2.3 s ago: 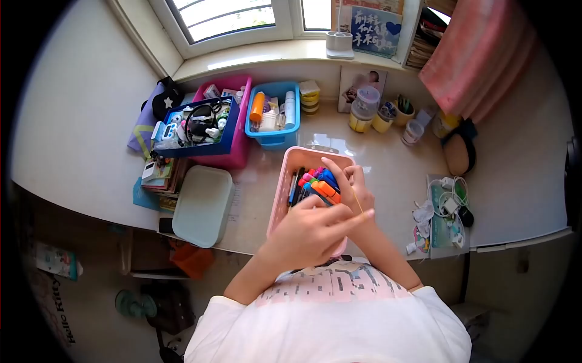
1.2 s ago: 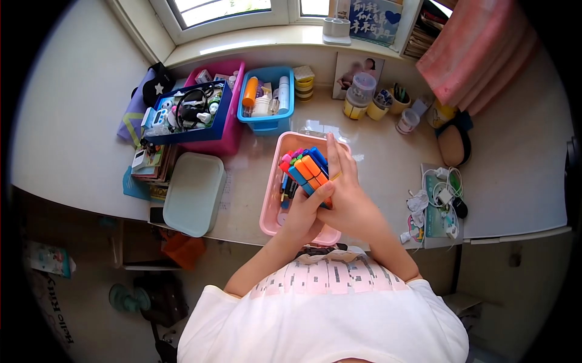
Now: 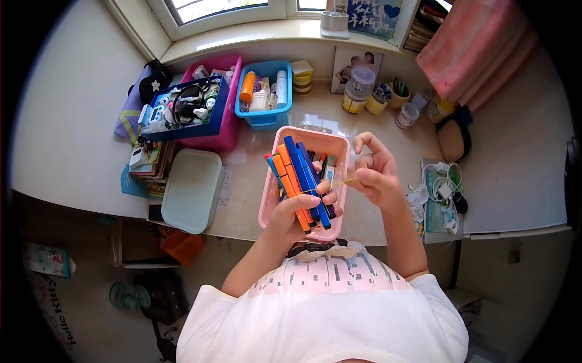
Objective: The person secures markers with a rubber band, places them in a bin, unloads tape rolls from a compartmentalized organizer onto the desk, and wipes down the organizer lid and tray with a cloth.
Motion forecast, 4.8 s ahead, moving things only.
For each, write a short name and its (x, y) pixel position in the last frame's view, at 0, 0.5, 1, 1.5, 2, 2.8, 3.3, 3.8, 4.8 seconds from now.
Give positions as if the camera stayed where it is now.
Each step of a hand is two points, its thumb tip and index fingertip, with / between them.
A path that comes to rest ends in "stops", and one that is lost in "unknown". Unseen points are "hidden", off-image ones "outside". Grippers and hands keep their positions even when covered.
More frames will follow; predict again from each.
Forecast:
bunch of colored markers: (298, 184) (284, 186) (316, 196) (325, 172) (337, 162) (321, 199) (320, 196) (321, 201) (343, 166)
left hand: (317, 201)/(317, 163) (317, 217)/(308, 173) (318, 213)/(311, 166) (330, 193)/(309, 142) (342, 198)/(309, 135) (325, 235)/(342, 162) (325, 239)/(340, 167) (324, 237)/(337, 176) (277, 226)/(262, 214)
right hand: (357, 164)/(362, 170) (363, 154)/(344, 145) (321, 222)/(309, 166) (304, 206)/(321, 150) (320, 163)/(322, 145) (306, 209)/(306, 185) (304, 224)/(307, 189) (304, 220)/(308, 189) (330, 200)/(336, 175)

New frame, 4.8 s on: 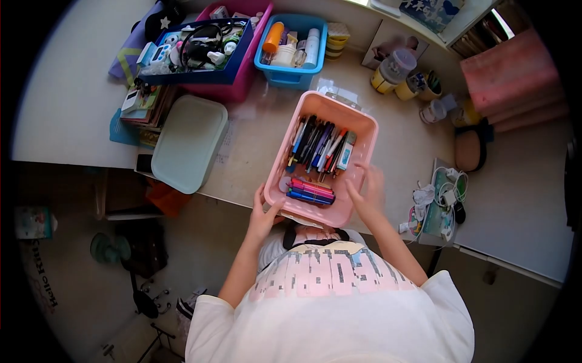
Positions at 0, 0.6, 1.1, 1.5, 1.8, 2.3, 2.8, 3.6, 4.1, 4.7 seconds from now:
light pink plastic bin: (322, 160) (348, 155) (362, 121) (360, 123) (363, 124) (363, 123) (380, 113) (358, 127) (350, 90) (354, 82)
mint green pen: hidden hidden hidden (304, 145) (304, 145) (297, 138) (363, 137) (353, 107) (353, 107) hidden
left hand: (282, 201)/(265, 183) (314, 194)/(314, 179) (338, 158)/(340, 159) (268, 161)/(263, 159) (250, 170)/(249, 166) (300, 148)/(289, 143) (356, 152)/(351, 144) (328, 165)/(321, 147) (314, 113)/(316, 95) (189, 185)/(191, 198)
right hand: (346, 184)/(359, 159) (370, 190)/(368, 179) (410, 207)/(417, 204) (392, 194)/(393, 190) (378, 166)/(379, 160) (381, 170)/(377, 165) (366, 137)/(358, 130) (389, 154)/(392, 142) (377, 118)/(378, 109) (352, 167)/(352, 164)

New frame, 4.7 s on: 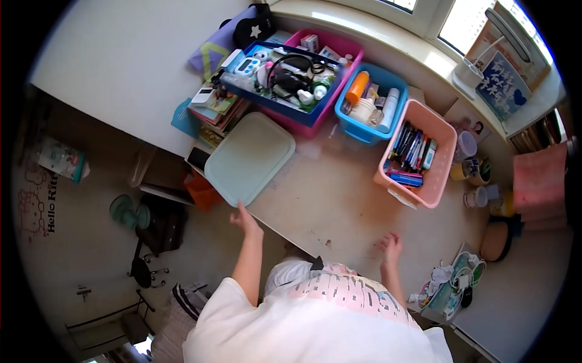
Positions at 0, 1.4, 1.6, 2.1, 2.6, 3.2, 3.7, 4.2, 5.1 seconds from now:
mint green organizer lid: (249, 158) (346, 239) (353, 242) (358, 241) (356, 242) (378, 243) (434, 249) stops
mint green compartment tray: (251, 161) (346, 241) (353, 244) (357, 243) (356, 245) (370, 257) (360, 240) (367, 252) (377, 241)
pile of washi tape rolls: hidden hidden hidden hidden hidden hidden (360, 240) (365, 251) (379, 232)
left hand: (238, 199)/(234, 210) (301, 239)/(302, 226) (324, 215)/(314, 191) (402, 173)/(391, 157) (318, 211)/(311, 192) (324, 223)/(328, 208) (318, 217)/(314, 216) (315, 228)/(309, 226) (334, 203)/(352, 204)
right hand: (390, 232)/(390, 229) (421, 196)/(426, 183) (420, 197)/(427, 182) (431, 184)/(434, 174) (378, 257)/(385, 250) (402, 278)/(406, 278) (429, 282)/(427, 279) (388, 281)/(394, 268) (419, 257)/(406, 244)

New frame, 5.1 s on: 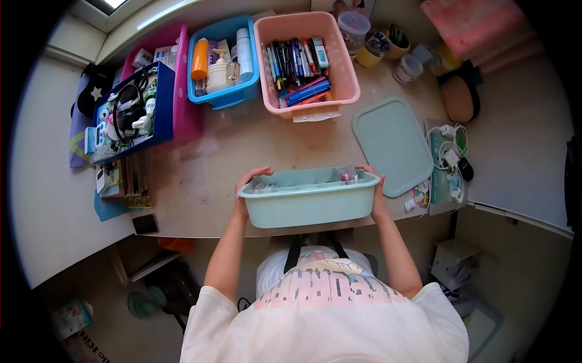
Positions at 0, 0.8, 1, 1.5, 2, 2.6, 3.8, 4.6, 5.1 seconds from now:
mint green compartment tray: (308, 196) (307, 183) (304, 169) (304, 161) (306, 165) (316, 184) (313, 217) (306, 225) (299, 217)
pile of washi tape rolls: (307, 182) hidden hidden hidden hidden (307, 142) stops
left hand: (242, 189)/(268, 170) (250, 183)/(256, 177) (252, 169)/(258, 163) (251, 160)/(257, 157) (249, 168)/(252, 162) (251, 186)/(251, 177) (254, 225)/(248, 187) (243, 238)/(242, 204) (245, 247)/(236, 215)
right hand: (379, 173)/(357, 165) (370, 159)/(357, 159) (365, 148)/(351, 151) (362, 141)/(349, 140) (359, 154)/(360, 148) (373, 178)/(375, 165) (383, 215)/(378, 206) (364, 156)/(367, 145) (409, 195)/(409, 195)

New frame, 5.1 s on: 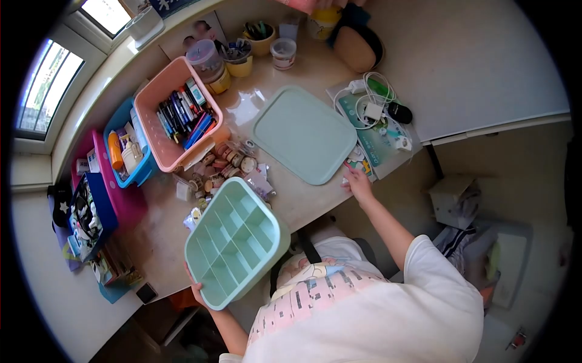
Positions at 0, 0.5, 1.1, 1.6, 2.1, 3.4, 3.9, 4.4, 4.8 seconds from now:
mint green organizer lid: (305, 135) (331, 130) (258, 227) (272, 233) (273, 228) (286, 262) (280, 248) stops
mint green compartment tray: (236, 242) (268, 256) (277, 245) (266, 213) (266, 219) (275, 234) stops
crumpled white cloth: hidden hidden (343, 135) (343, 135) (343, 135) (312, 248) (279, 247) stops
small white bottle: (350, 181) (350, 181) (350, 181) (350, 181) (350, 180) (343, 235) (345, 167) (373, 149) (373, 148)
left hand: (200, 284)/(187, 260) (221, 290)/(206, 262) (232, 259)/(219, 243) (220, 255)/(214, 246) (229, 264)/(219, 252) (276, 287)/(254, 281) (288, 272)/(288, 262) (287, 274)/(288, 261) (295, 275)/(279, 267)
right hand: (344, 171)/(347, 171) (364, 164)/(371, 152) (302, 228)/(296, 225) (314, 234)/(313, 238) (349, 180)/(349, 172) (326, 250)/(315, 252) (342, 176)/(344, 166) (369, 152)/(380, 144) (294, 252)/(283, 248)

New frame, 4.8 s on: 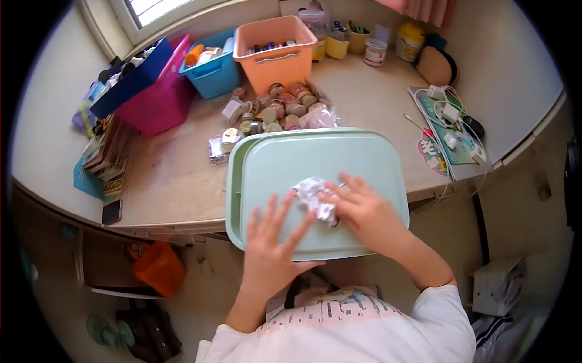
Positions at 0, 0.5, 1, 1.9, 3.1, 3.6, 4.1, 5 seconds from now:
mint green organizer lid: (323, 193) (310, 196) (298, 201) (295, 197) (291, 175) (291, 175) (297, 190) (314, 188)
mint green compartment tray: (314, 195) (305, 192) (234, 223) (151, 184) stops
crumpled white cloth: (316, 199) (397, 173) (392, 177) (361, 182) (322, 151) (324, 147) (358, 184) (322, 165)
left hand: (320, 261)/(309, 208) (248, 220)/(237, 202) (178, 269)/(179, 248) (296, 253)/(291, 209) (285, 149)/(296, 133) (264, 142)/(273, 129) (296, 239)/(286, 205) (251, 197)/(247, 175)
right hand: (338, 214)/(325, 195) (400, 196)/(399, 175) (388, 191)/(398, 180) (361, 194)/(367, 189) (318, 143)/(310, 140) (325, 144)/(316, 138) (365, 192)/(351, 172) (336, 175)/(320, 166)

